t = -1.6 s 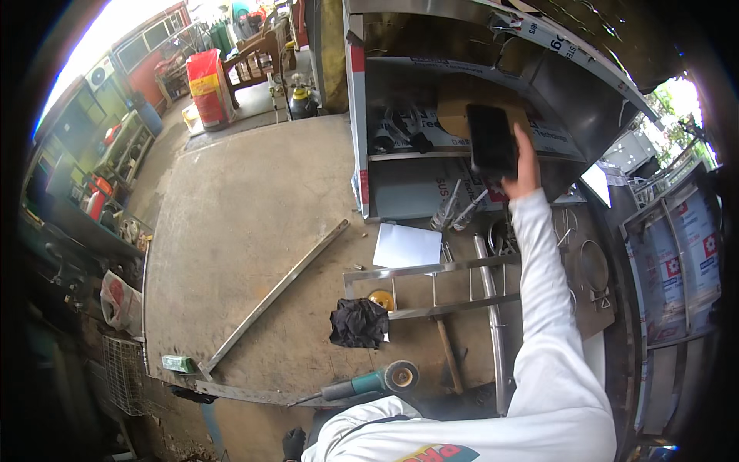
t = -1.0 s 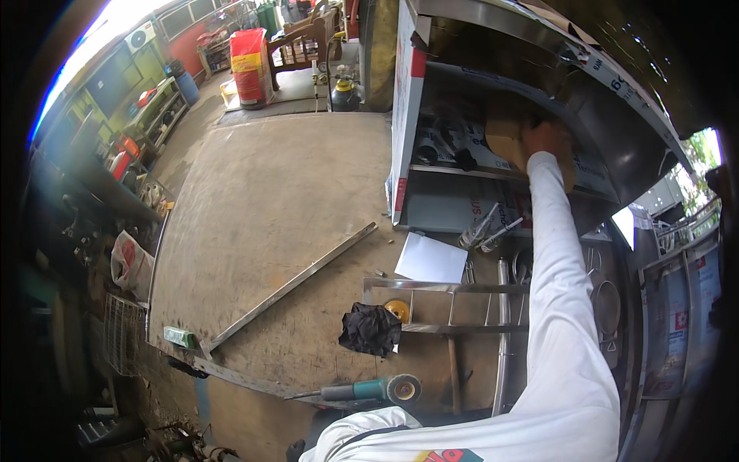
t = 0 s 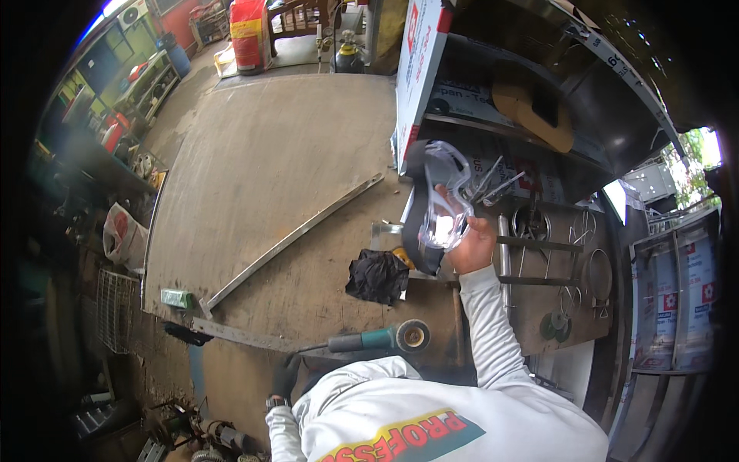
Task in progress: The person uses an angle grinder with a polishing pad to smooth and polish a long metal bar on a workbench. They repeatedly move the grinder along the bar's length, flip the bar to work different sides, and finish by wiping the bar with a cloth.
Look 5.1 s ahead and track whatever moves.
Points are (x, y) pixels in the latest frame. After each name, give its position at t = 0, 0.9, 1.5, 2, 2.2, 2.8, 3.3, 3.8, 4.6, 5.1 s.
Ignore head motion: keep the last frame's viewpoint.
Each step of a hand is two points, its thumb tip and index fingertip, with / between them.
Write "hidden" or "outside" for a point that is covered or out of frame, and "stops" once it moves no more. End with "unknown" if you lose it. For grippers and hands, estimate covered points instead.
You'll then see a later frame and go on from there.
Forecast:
clear safety goggles: (440, 203) (456, 92) hidden hidden hidden hidden hidden hidden hidden hidden
black cloth: (378, 276) (378, 276) (370, 280) (453, 290) (457, 292) (446, 297) stops
teal angle grinder with polishing pad: (379, 338) (379, 338) (379, 338) (379, 338) (379, 338) (379, 338) (392, 337) (356, 357) (324, 445) (304, 433)
long metal bar with end plate: (292, 237) (292, 237) (292, 237) (292, 237) (292, 237) (289, 247) (282, 252) (257, 266) (257, 280) (286, 292)
left hand: (297, 358)/(296, 356) (286, 410)/(285, 411) (293, 397)/(295, 399) (292, 378)/(293, 377) (278, 366)/(277, 364) (216, 301)/(211, 289) (214, 317)/(218, 319) (188, 334)/(187, 326) (172, 327)/(174, 323) (183, 293)/(183, 284)
right hand: (477, 220)/(447, 194) (443, 104)/(458, 102) (390, 283)/(394, 275) (478, 281)/(482, 275) (473, 290)/(477, 284) (383, 355)/(385, 354) (377, 333)/(390, 344) (344, 360)/(355, 355) (312, 439)/(338, 447) (293, 429)/(314, 436)

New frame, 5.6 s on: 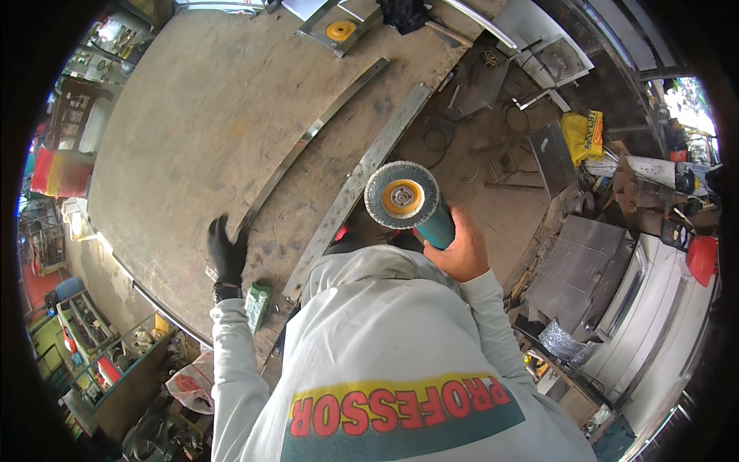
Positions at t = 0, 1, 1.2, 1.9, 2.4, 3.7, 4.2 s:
teal angle grinder with polishing pad: (430, 222) (464, 213) (487, 137) (505, 150) (487, 175) (440, 222) (443, 209)
long metal bar with end plate: (300, 146) (282, 162) stops
green polishing compound block: (256, 307) (256, 307) (256, 307) (256, 307) (256, 307) (315, 216) (349, 209)
left hand: (242, 228)/(227, 215) (412, 220)/(405, 194) (523, 220)/(492, 152) (532, 202)/(517, 183) (371, 204)/(348, 184) (334, 232)/(319, 202) (355, 224)/(352, 187)
right hand: (429, 240)/(441, 206) (455, 230)/(459, 194) (474, 157)/(484, 129) (526, 113)/(478, 120) (509, 124)/(474, 142) (418, 209)/(435, 179) (413, 210)/(431, 171)

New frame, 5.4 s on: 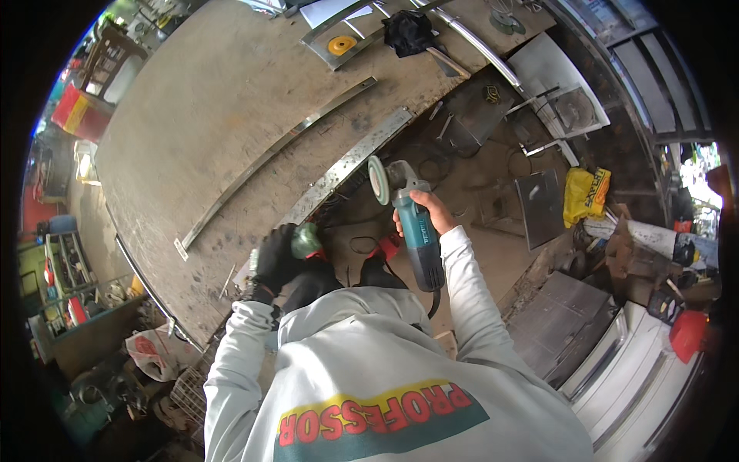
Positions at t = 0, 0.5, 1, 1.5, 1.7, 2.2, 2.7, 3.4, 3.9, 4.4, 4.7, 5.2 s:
teal angle grinder with polishing pad: (416, 222) (349, 208) (309, 205) (312, 208) (319, 209) (328, 208) (344, 203) (334, 169) (318, 144) (384, 95) (335, 132) (389, 100)
long metal bar with end plate: (268, 156) (268, 156) (268, 156) (268, 156) (268, 156) (268, 156) (268, 156) (268, 156) (291, 149) (305, 154) (301, 161) (309, 153)
green polishing compound block: (289, 248) (263, 217) (246, 216) (253, 222) (256, 227) (247, 222) (217, 257) (215, 265) stops
left hand: (313, 256)/(299, 228) (285, 223)/(282, 197) (264, 223)/(262, 199) (268, 229)/(265, 205) (276, 234)/(271, 212) (265, 229)/(263, 203) (240, 257)/(222, 236) (355, 234)/(369, 214) (269, 183)/(258, 163) (267, 189)/(257, 173) stops
right hand: (406, 191)/(395, 197) (323, 207)/(350, 172) (290, 211)/(312, 173) (299, 217)/(314, 177) (301, 217)/(320, 177) (300, 210)/(324, 174) (345, 169)/(331, 198) (311, 151)/(337, 137) (301, 152)/(330, 130) (363, 95)/(392, 81) (318, 141)/(350, 114) (371, 98)/(398, 90)

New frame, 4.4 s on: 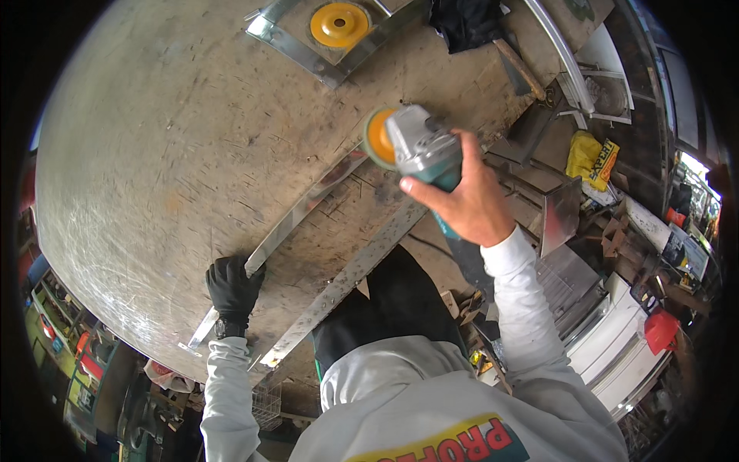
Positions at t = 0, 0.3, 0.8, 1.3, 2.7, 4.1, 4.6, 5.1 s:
teal angle grinder with polishing pad: (439, 176) (360, 246) (445, 181) (412, 197) (304, 312) (290, 297) (312, 270) (265, 323)
long metal bar with end plate: (298, 213) (292, 221) (300, 206) (289, 220) (270, 251) (303, 212) (250, 268) (236, 291)
left hand: (260, 265)/(241, 256) (259, 269)/(239, 258) (258, 267)/(238, 256) (260, 263)/(241, 255) (231, 297)/(210, 298) (228, 294)/(208, 298) (208, 327)/(186, 318) (208, 333)/(209, 330)
right hand: (405, 184)/(445, 131) (337, 264)/(375, 198) (418, 187)/(453, 147) (386, 209)/(427, 157) (283, 322)/(311, 275) (281, 310)/(297, 258) (294, 281)/(299, 232) (264, 331)/(243, 293)

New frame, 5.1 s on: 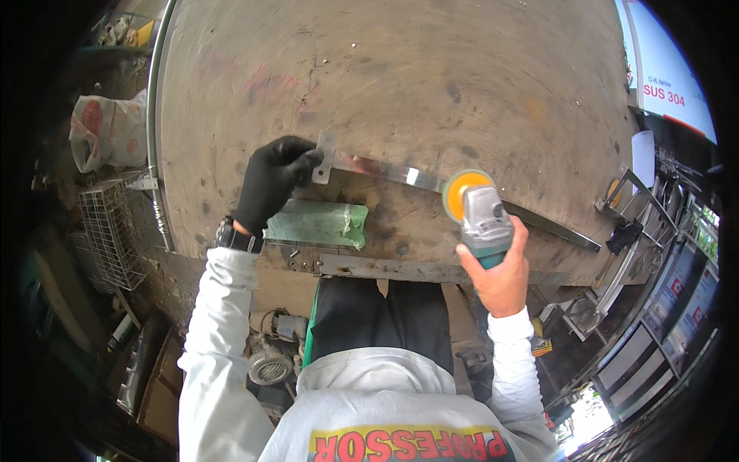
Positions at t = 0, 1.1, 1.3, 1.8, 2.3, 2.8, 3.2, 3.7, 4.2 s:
teal angle grinder with polishing pad: (491, 248) (509, 239) (434, 217) (419, 189) (465, 205) (429, 220) (412, 209) (472, 241) (485, 253)
long metal bar with end plate: (443, 185) (463, 181) (480, 190) (441, 167) (454, 178) (479, 188) (474, 187) (486, 189) (469, 187)
left hand: (316, 156)/(316, 154) (325, 151)/(329, 127) (323, 157)/(331, 128) (334, 155)/(347, 124) (333, 154)/(342, 125) (322, 154)/(330, 128) (325, 156)/(333, 128) (326, 152)/(333, 127) (300, 144)/(306, 133)
right hand: (460, 248)/(508, 213) (480, 239)/(527, 210) (408, 225)/(449, 165) (401, 214)/(415, 137) (441, 223)/(468, 155) (406, 226)/(449, 168) (398, 222)/(423, 157) (437, 245)/(485, 199) (467, 248)/(512, 229)

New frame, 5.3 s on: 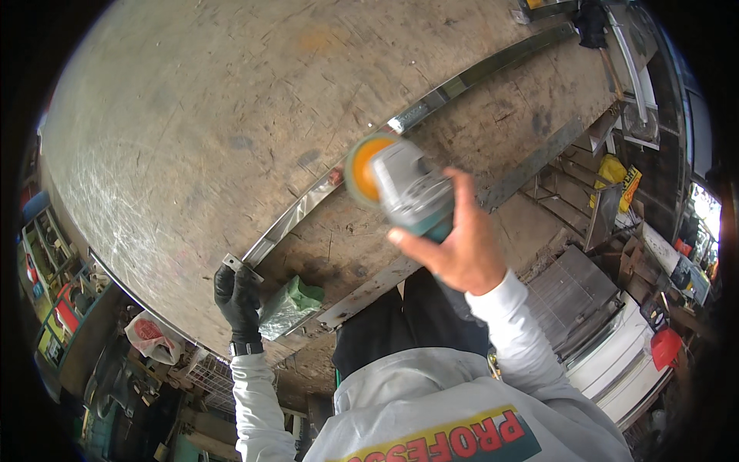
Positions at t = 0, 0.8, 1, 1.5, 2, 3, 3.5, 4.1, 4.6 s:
teal angle grinder with polishing pad: (430, 219) (428, 200) (536, 125) (306, 281) (525, 126) (560, 259) (549, 279) (548, 290) (551, 277)
long metal bar with end plate: (387, 131) (393, 116) (389, 117) (388, 117) (381, 114) (366, 101) (368, 87) stops
green polishing compound block: (290, 307) (290, 307) (290, 307) (290, 307) (290, 307) (290, 307) (289, 292) (467, 218) (503, 210)
left hand: (240, 268)/(238, 262) (233, 268)/(231, 265) (235, 267)/(232, 264) (233, 264)/(231, 258) (234, 263)/(234, 259) (235, 265)/(225, 247) (301, 297)/(269, 268) (431, 242)/(450, 189) (456, 210)/(496, 176)
right hand: (396, 235)/(438, 171) (403, 218)/(439, 160) (514, 120)/(539, 102) (307, 298)/(314, 227) (503, 120)/(531, 97) (564, 243)/(575, 218) (554, 268)/(563, 242) (540, 291)/(561, 249) (543, 284)/(556, 242)

